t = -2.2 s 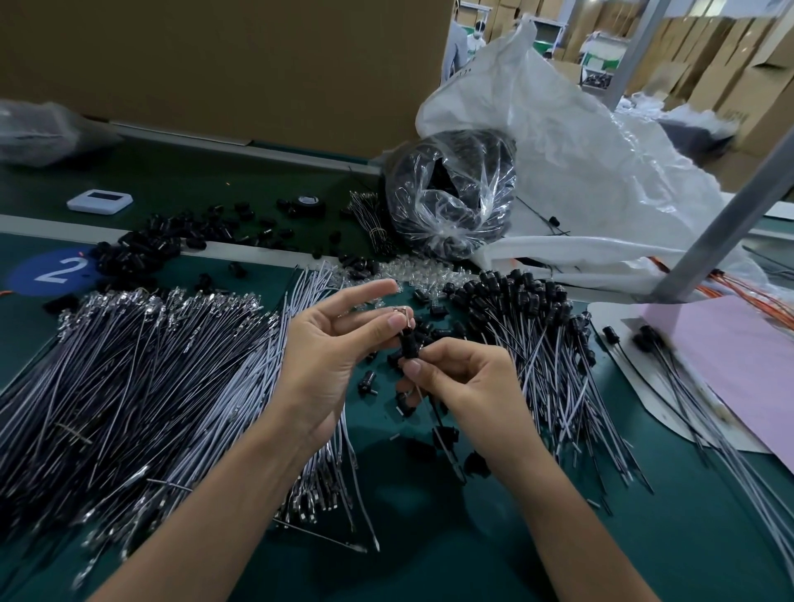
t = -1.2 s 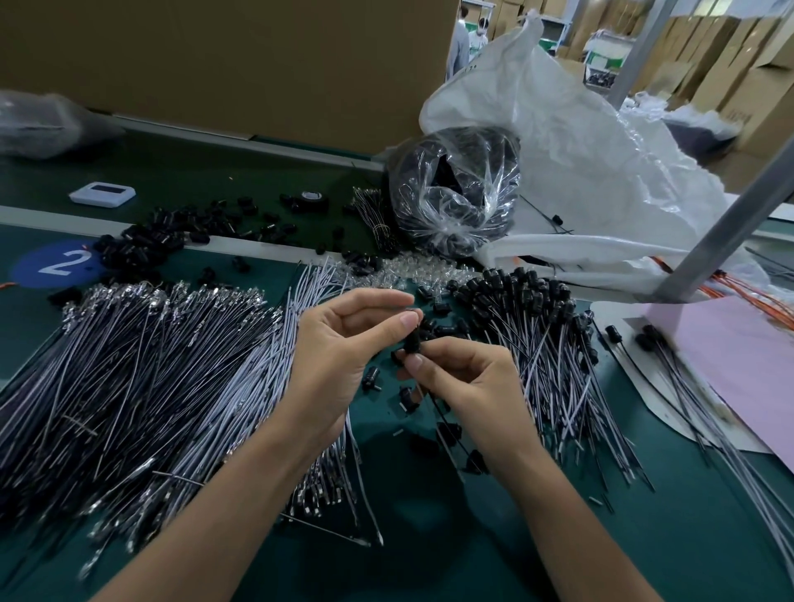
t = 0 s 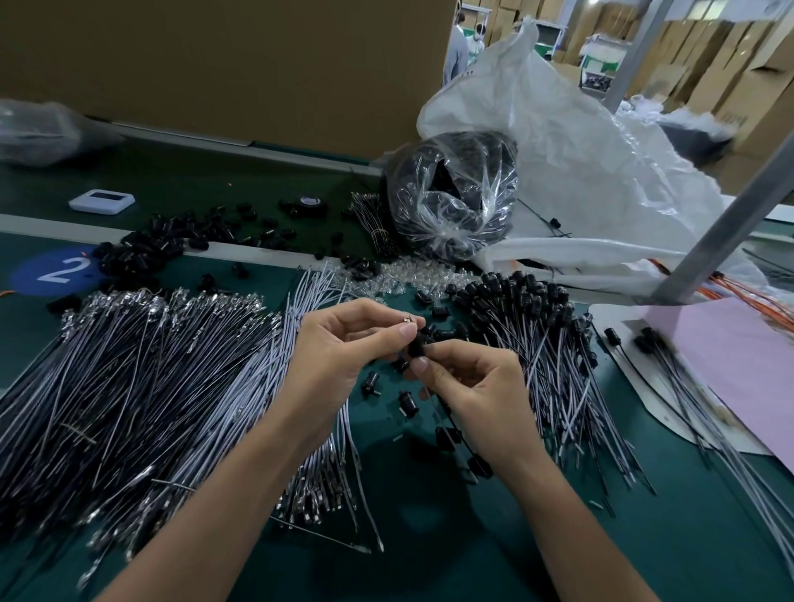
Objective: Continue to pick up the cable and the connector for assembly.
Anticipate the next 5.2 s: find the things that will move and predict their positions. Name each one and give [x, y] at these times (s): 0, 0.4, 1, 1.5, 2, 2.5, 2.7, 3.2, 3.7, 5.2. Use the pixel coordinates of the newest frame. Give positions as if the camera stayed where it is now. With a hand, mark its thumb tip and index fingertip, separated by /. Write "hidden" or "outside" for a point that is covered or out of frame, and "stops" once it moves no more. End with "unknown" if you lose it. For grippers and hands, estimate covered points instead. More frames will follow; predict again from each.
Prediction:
black socket with two wire leads: [416, 348] [416, 345] [416, 347] [431, 332] [429, 319] [429, 314] [426, 312] [412, 307] [362, 312] [413, 343]
left hand: [421, 331]/[417, 323] [415, 330]/[416, 318] [415, 333]/[415, 327] [442, 354]/[446, 335] [441, 345]/[438, 308] [448, 336]/[439, 298] [440, 337]/[439, 300] [420, 324]/[425, 301] [372, 300]/[385, 291] [411, 357]/[416, 340]
right hand: [410, 357]/[409, 354] [411, 354]/[406, 352] [409, 357]/[404, 350] [428, 352]/[418, 348] [420, 349]/[417, 363] [415, 351]/[414, 365] [414, 350]/[416, 367] [412, 353]/[413, 373] [425, 329]/[409, 360] [417, 335]/[422, 329]

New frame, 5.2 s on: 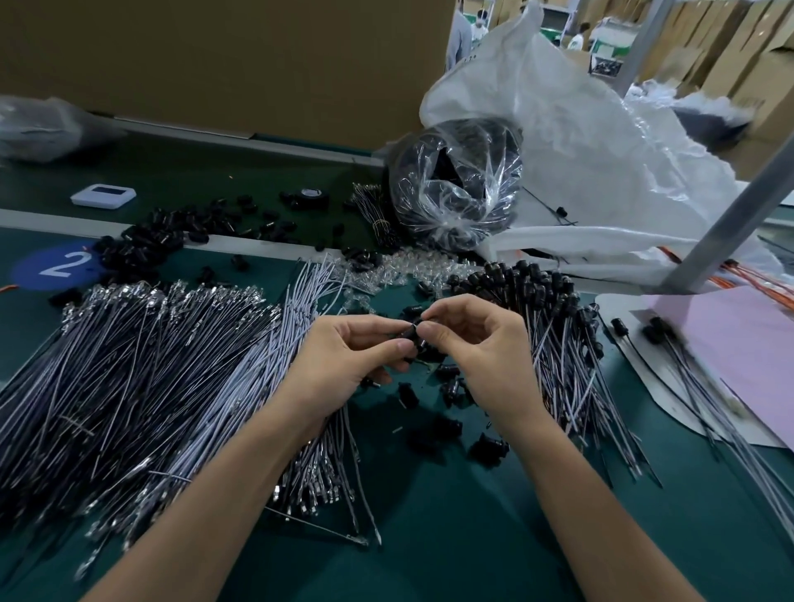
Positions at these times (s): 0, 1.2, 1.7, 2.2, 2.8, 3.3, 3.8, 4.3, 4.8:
black socket with two wire leads: [411, 334] [420, 345] [425, 347] [429, 345] [654, 290] [614, 324] stops
light grey wire with metal terminal: hidden hidden hidden hidden hidden hidden [351, 401] [435, 308] [435, 314]
left hand: [410, 349]/[415, 331] [420, 360]/[421, 343] [424, 356]/[428, 338] [428, 352]/[432, 336] [319, 260]/[363, 290] [297, 258]/[336, 278] [292, 260]/[329, 279] [257, 265]/[257, 244] [230, 354]/[241, 346]
right hand: [416, 326]/[421, 319] [427, 340]/[426, 341] [437, 348]/[428, 332] [433, 341]/[428, 329] [657, 251]/[631, 273] [362, 372]/[360, 371] [351, 398]/[364, 413] [424, 320]/[407, 328] [425, 322]/[415, 320]

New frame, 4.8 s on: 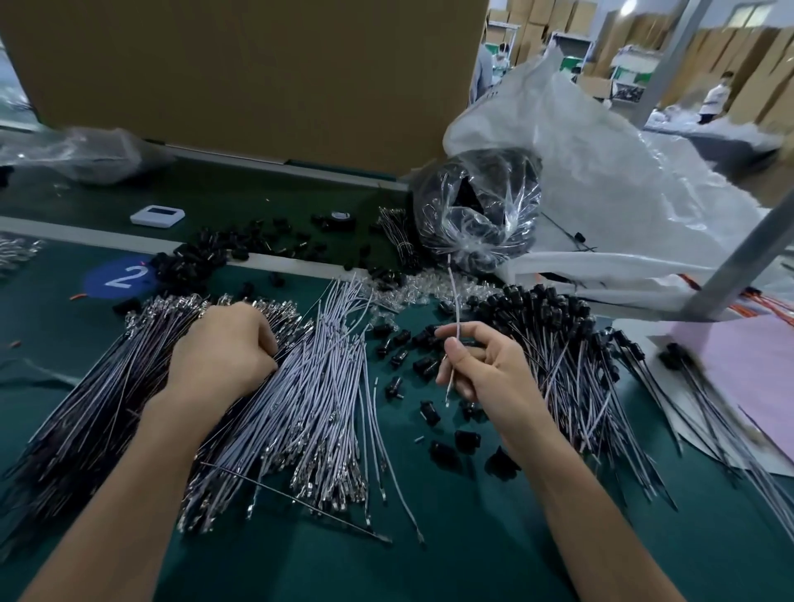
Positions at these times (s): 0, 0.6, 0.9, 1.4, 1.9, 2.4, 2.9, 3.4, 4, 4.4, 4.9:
light grey wire with metal terminal: [457, 333] [459, 316] [434, 333] [442, 324] [454, 322] [432, 338] [431, 337] [453, 324] [469, 326] [473, 328] [481, 324]
dark wire with metal terminal: [264, 345] [407, 324] [424, 347] [436, 345] [450, 320] [430, 338] [429, 337] [451, 325] [466, 335] [469, 338] [476, 333]
black plastic socket connector: hidden hidden hidden hidden hidden hidden hidden [399, 356] [396, 357] [403, 337] [416, 327]
left hand: [268, 363]/[279, 355] [412, 311]/[416, 306] [419, 308]/[420, 305] [425, 317]/[409, 296] [444, 299]/[449, 285] [416, 286]/[425, 282] [422, 295]/[431, 291] [433, 298]/[439, 295] [413, 350]/[398, 340] [410, 334]/[409, 328] [408, 331]/[417, 316]
right hand: [447, 340]/[438, 337] [452, 329]/[438, 337] [432, 343]/[421, 349] [434, 342]/[428, 325] [445, 333]/[445, 335] [426, 351]/[430, 351] [426, 349]/[425, 338] [454, 330]/[450, 319] [470, 328]/[464, 318] [475, 330]/[468, 319] [483, 324]/[478, 315]

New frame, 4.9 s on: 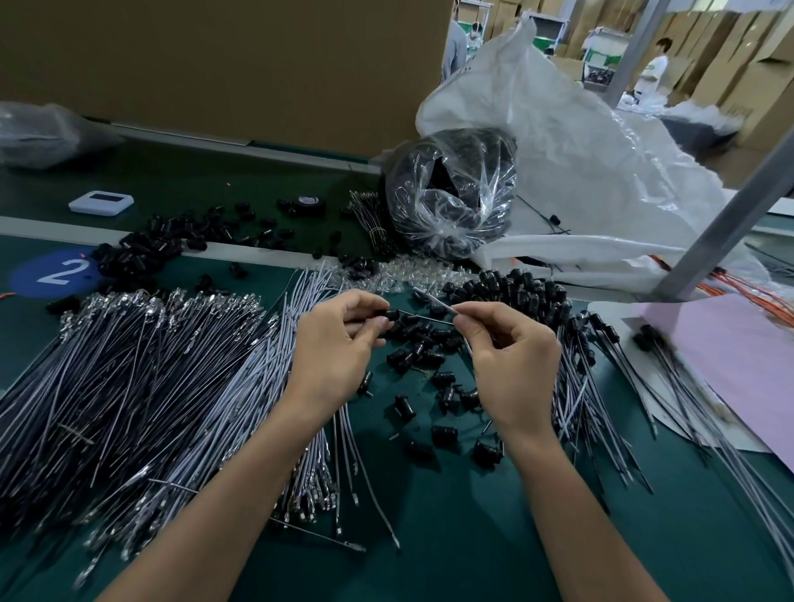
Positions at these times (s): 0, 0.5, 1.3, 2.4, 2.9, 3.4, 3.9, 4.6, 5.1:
light grey wire with metal terminal: [457, 313] [460, 313] [456, 315] [460, 310] [447, 318] [445, 319] [435, 319] [428, 329] [419, 325]
dark wire with metal terminal: [452, 323] [453, 323] [451, 325] [455, 322] [447, 321] [445, 323] [435, 324] [428, 333] [417, 329]
black plastic socket connector: [388, 318] [393, 314] [404, 319] [399, 308] [398, 308] [408, 313] [421, 319] [421, 335] [421, 335]
left hand: [381, 322]/[389, 306] [385, 320]/[392, 305] [400, 327]/[410, 311] [389, 314]/[397, 302] [387, 311]/[396, 299] [398, 318]/[406, 305] [409, 324]/[415, 311] [408, 342]/[418, 328] [395, 310]/[400, 304]
right hand: [458, 314]/[452, 304] [461, 315]/[456, 304] [459, 315]/[453, 306] [460, 312]/[458, 300] [451, 323]/[449, 311] [449, 322]/[447, 311] [438, 329]/[438, 312] [428, 338]/[429, 315] [424, 341]/[431, 326]

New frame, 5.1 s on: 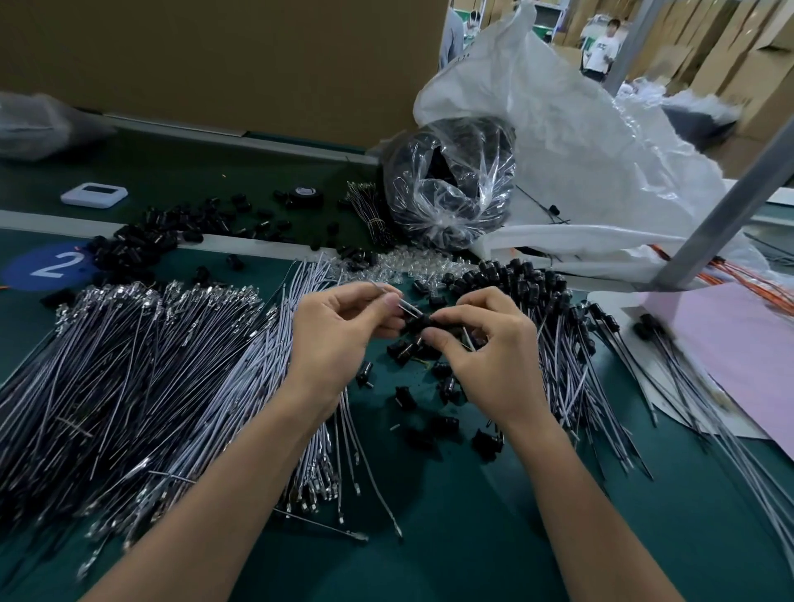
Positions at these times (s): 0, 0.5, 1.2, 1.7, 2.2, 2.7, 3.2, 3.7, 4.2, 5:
light grey wire with metal terminal: [419, 315] [444, 287] [416, 341] [424, 353] [429, 352] [435, 358] [437, 361] [437, 361] [433, 345] [424, 324]
dark wire with metal terminal: [417, 319] [444, 289] [415, 343] [424, 357] [428, 356] [435, 362] [437, 363] [437, 364] [433, 347] [424, 327]
black plastic socket connector: [421, 325] [518, 268] [408, 326] [408, 310] [408, 308] [409, 312] [409, 314] [406, 320] [421, 295] [413, 279]
left hand: [395, 301]/[400, 294] [379, 303]/[392, 301] [397, 291]/[405, 276] [395, 283]/[407, 273] [390, 287]/[393, 281] [403, 293]/[402, 283] [405, 297]/[405, 291] [405, 305]/[403, 306] [430, 313]/[435, 296] [425, 298]/[422, 270]
right hand: [424, 332]/[431, 316] [523, 274]/[509, 267] [405, 335]/[401, 321] [408, 331]/[404, 333] [413, 325]/[408, 330] [408, 331]/[408, 325] [406, 332]/[406, 325] [407, 333]/[406, 327] [418, 321]/[418, 328] [405, 323]/[410, 338]

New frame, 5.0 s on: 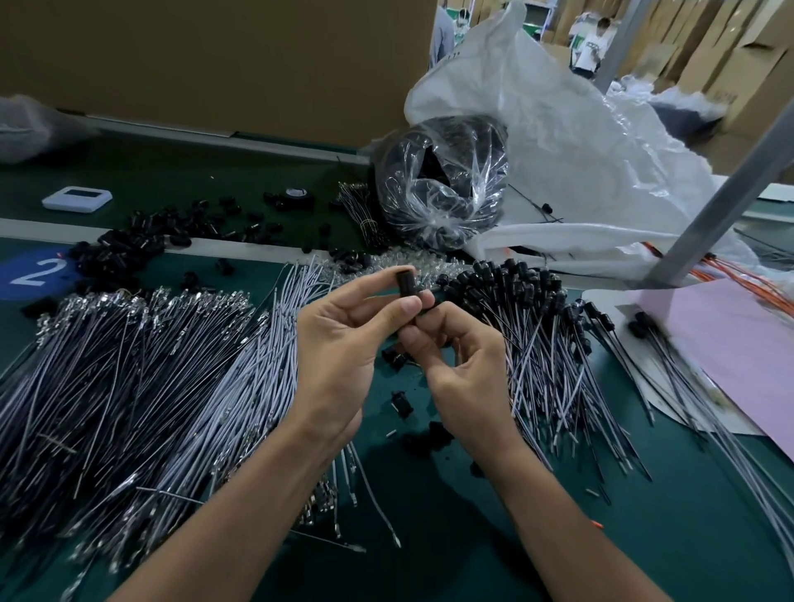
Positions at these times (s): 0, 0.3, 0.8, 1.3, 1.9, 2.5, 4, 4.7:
light grey wire with metal terminal: [419, 329] [422, 338] [432, 345] [405, 323] [344, 348] [357, 344] hidden hidden
dark wire with metal terminal: [419, 331] [422, 341] [432, 348] [403, 324] [341, 349] [354, 347] hidden hidden
black plastic socket connector: [407, 283] [413, 292] [427, 308] [377, 265] [366, 291] [386, 303] [414, 329] [424, 310]
small clear bulb: hidden hidden hidden hidden [391, 270] [394, 278] [420, 322] hidden
left hand: [419, 302]/[416, 273] [424, 313]/[422, 276] [438, 328]/[441, 298] [402, 287]/[408, 280] [364, 292]/[371, 292] [382, 312]/[389, 301] [412, 335]/[414, 325] [425, 317]/[430, 311]
right hand: [400, 328]/[405, 343] [408, 335]/[415, 349] [415, 322]/[419, 338] [404, 331]/[400, 341] [402, 274]/[386, 263] [395, 284]/[397, 276] [419, 328]/[425, 325] [430, 310]/[421, 303]

